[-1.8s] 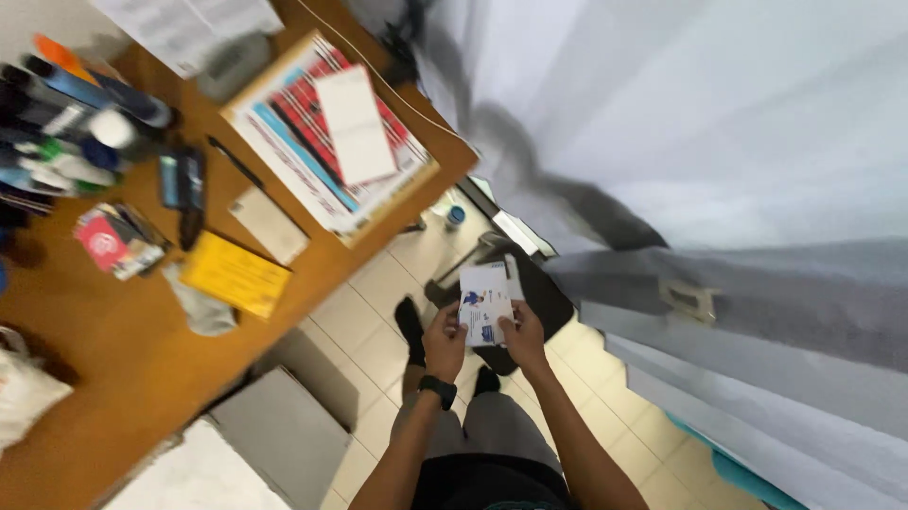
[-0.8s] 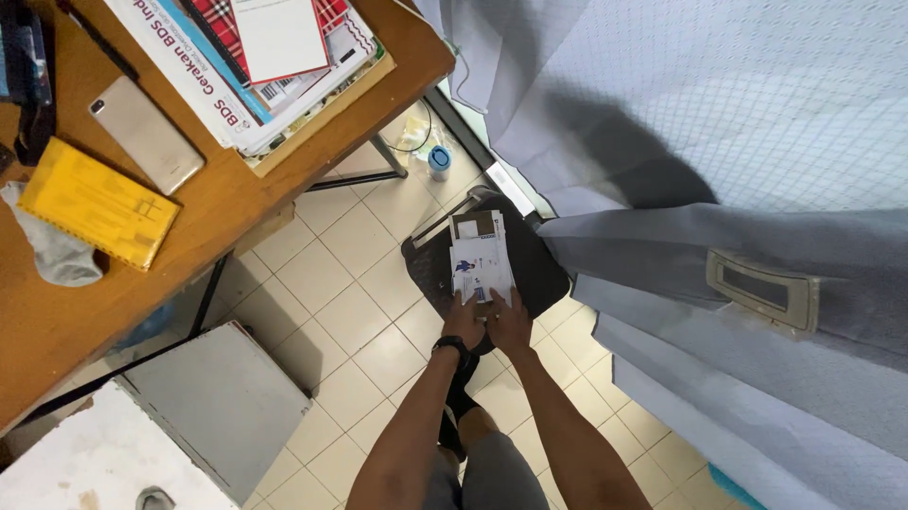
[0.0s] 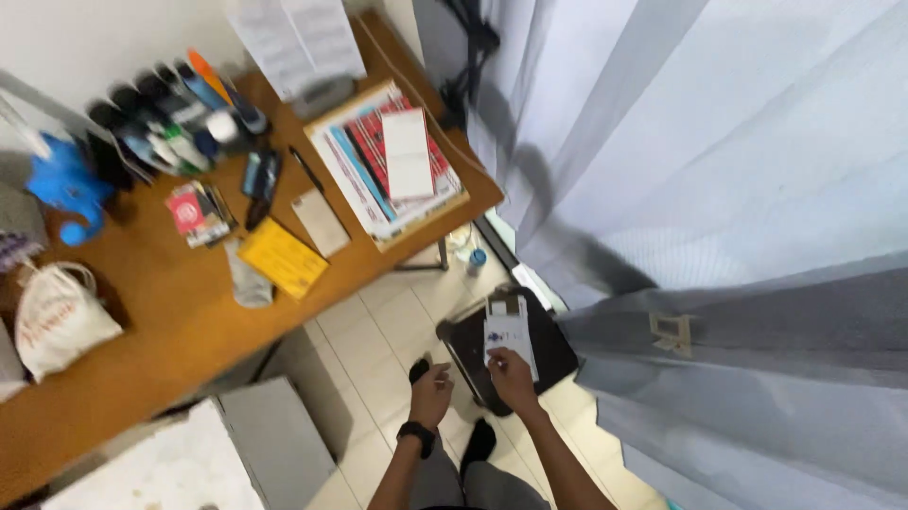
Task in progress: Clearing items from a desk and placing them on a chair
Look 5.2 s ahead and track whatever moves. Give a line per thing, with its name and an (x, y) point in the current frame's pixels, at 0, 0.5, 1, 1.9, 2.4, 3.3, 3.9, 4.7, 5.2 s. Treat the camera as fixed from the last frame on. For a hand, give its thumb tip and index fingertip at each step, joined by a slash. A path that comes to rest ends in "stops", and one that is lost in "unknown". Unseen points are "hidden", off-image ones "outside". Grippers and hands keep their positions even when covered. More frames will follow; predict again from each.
long white card with red edges: (407, 153) (407, 153) (409, 152) (436, 238) (506, 362) (506, 346) (508, 322) stops
red plaid notebook: (380, 156) (380, 156) (380, 156) (380, 156) (380, 156) (380, 156) (380, 156) (396, 143) (400, 148)
left hand: (451, 377)/(451, 364) (396, 246)/(394, 234) (395, 179)/(392, 163) (411, 242)/(400, 221) (497, 383)/(488, 360) (494, 393)/(494, 384) (418, 327)/(420, 315) (374, 169)/(370, 160) (381, 171)/(372, 170)
right hand: (493, 359)/(488, 351) (433, 227)/(432, 222) (404, 171)/(430, 164) (459, 252)/(463, 254) (533, 390)/(532, 384) (509, 390)/(505, 374) (456, 331)/(453, 318) (399, 173)/(406, 156) (406, 176)/(408, 161)

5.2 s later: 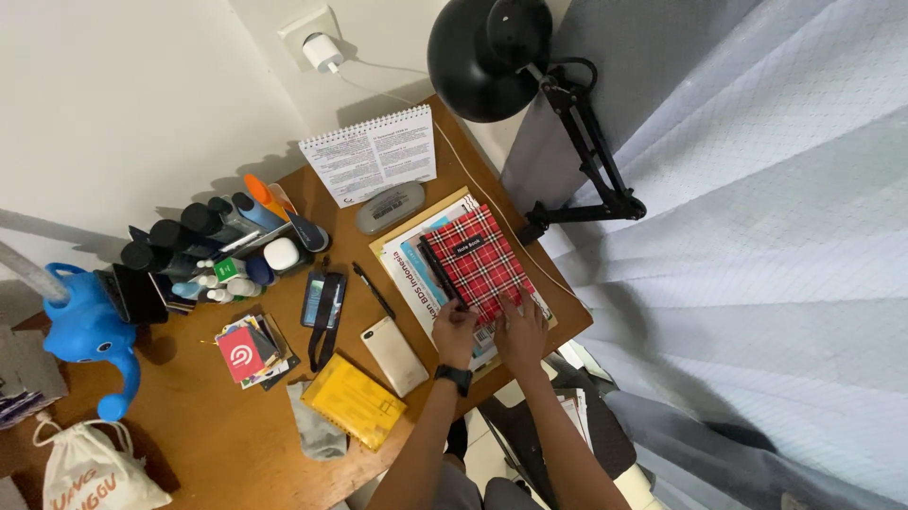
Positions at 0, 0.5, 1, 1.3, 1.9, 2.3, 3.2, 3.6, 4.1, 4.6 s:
red plaid notebook: (477, 264) (484, 320) (585, 464) (589, 487) (572, 441) stops
red plaid notebook: hidden (461, 260) (461, 260) (461, 260) (461, 260) (461, 260) (461, 260) (473, 268) (472, 267) (479, 324)
left hand: (472, 310)/(456, 301) (472, 376)/(462, 360) outside/(558, 499) outside (565, 495)/(550, 479) outside (465, 354)/(460, 337) (464, 327)/(463, 312) (462, 316)/(454, 304) (467, 389)/(460, 370)
right hand: (500, 316)/(500, 296) (532, 349)/(540, 335) outside/(631, 499) outside (601, 492)/(602, 476) outside (505, 346)/(503, 336) (490, 308)/(506, 289) (490, 311)/(508, 288) (523, 358)/(522, 352)

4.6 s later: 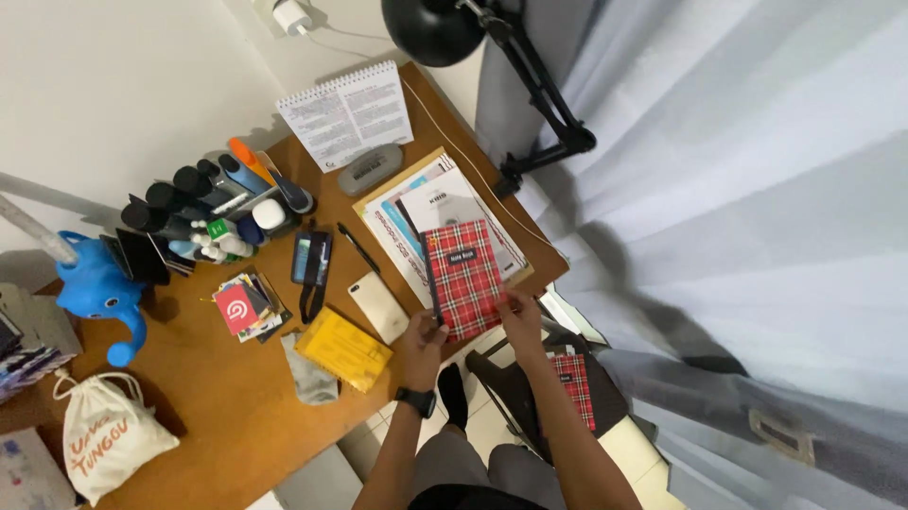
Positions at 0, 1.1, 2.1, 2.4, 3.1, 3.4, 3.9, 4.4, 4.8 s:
red plaid notebook: (464, 279) (566, 399) (573, 383) stops
white KRIS fan manual: (445, 207) (445, 207) (445, 207) (445, 207) (445, 207) (454, 224) (464, 224) (490, 266) (563, 391)
left hand: (448, 327)/(440, 312) (559, 439)/(552, 429) outside/(542, 509) (522, 494)/(519, 474) (457, 275)/(443, 253) (461, 276)/(443, 239) (457, 282)/(439, 246) (479, 307)/(458, 287) (549, 445)/(539, 416)
right hand: (500, 299)/(499, 293) (604, 424)/(604, 419) outside/(590, 503) (580, 483)/(568, 473) (473, 249)/(488, 236) (457, 232)/(493, 216) (481, 209)/(491, 246) (519, 281)/(519, 289) (609, 440)/(609, 427)

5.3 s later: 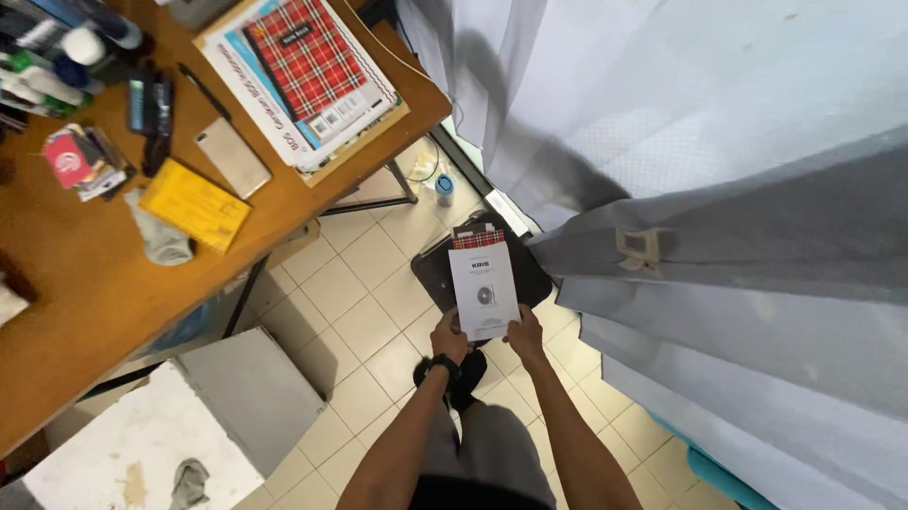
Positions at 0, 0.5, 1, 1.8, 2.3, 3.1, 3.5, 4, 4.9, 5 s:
white KRIS fan manual: (484, 292) (480, 269) (473, 247) stops
red plaid notebook: (305, 55) (305, 55) (305, 55) (305, 55) (305, 55) (319, 53) (312, 76) (440, 233) (481, 270) (481, 268)
left hand: (460, 334)/(457, 309) (461, 309)/(457, 291) (457, 336)/(454, 323) (342, 232)/(345, 225) (293, 102)/(287, 94) (282, 80)/(274, 71) (271, 111)/(259, 102) (411, 274)/(406, 267) (463, 307)/(460, 298) (465, 307)/(457, 299)
right hand: (513, 323)/(513, 306) (505, 303)/(514, 280) (484, 321)/(485, 306) (403, 210)/(398, 210) (342, 89)/(341, 70) (326, 63)/(338, 44) (325, 72)/(334, 65) (478, 264)/(479, 247) (509, 297)/(508, 285) (510, 296)/(508, 285)

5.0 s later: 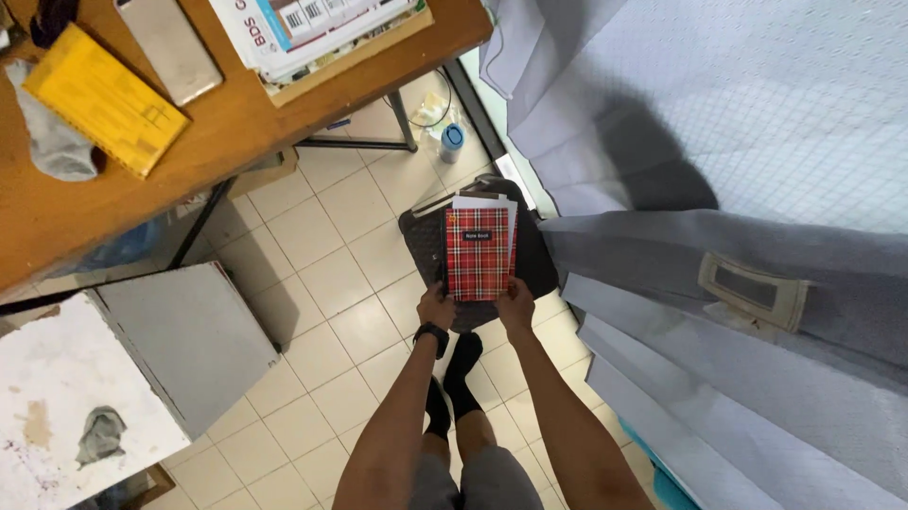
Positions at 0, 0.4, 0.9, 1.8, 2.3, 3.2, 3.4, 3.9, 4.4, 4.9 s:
blue-edged product flyer: (319, 10) (319, 10) (319, 10) (319, 10) outside (429, 183) (460, 241) (476, 255) (482, 246) (482, 244)
left hand: (450, 296)/(442, 284) (444, 338)/(441, 328) (366, 347)/(370, 331) (281, 2)/outside outside (352, 186)/(363, 150) (413, 257)/(419, 230) (463, 306)/(468, 291) (461, 313)/(463, 289) (335, 232)/(341, 211)
right hand: (504, 293)/(504, 279) (488, 326)/(488, 319) (457, 322)/(441, 319) outside outside (455, 218)/(466, 217) (493, 283)/(496, 280) (500, 293)/(514, 284) (477, 293)/(482, 273) (396, 210)/(399, 194)

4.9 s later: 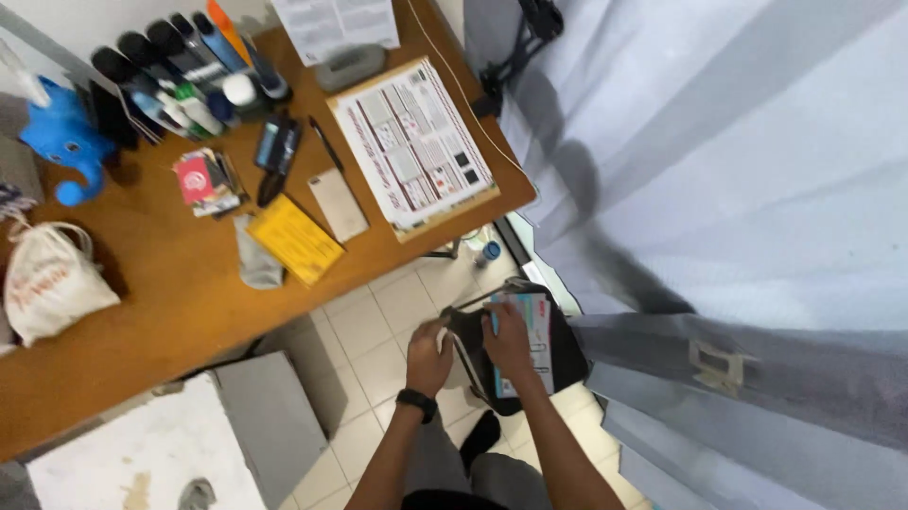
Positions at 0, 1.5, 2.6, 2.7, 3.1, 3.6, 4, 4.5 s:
white BDS Indonesia printed sheet: (413, 146) (416, 148) (518, 348) (519, 352) (508, 346) stops
left hand: (447, 331)/(449, 317) (401, 189)/(396, 167) (481, 388)/(477, 370) (485, 389)/(481, 373) (480, 380)/(477, 365) (482, 390)/(472, 375) (440, 365)/(440, 351) (404, 220)/(396, 212)
right hand: (484, 316)/(484, 305) (468, 140)/(474, 143) (572, 388)/(572, 377) (571, 389)/(571, 379) (523, 378)/(530, 354) (517, 381)/(518, 363) (500, 339)/(497, 327) (459, 204)/(466, 197)

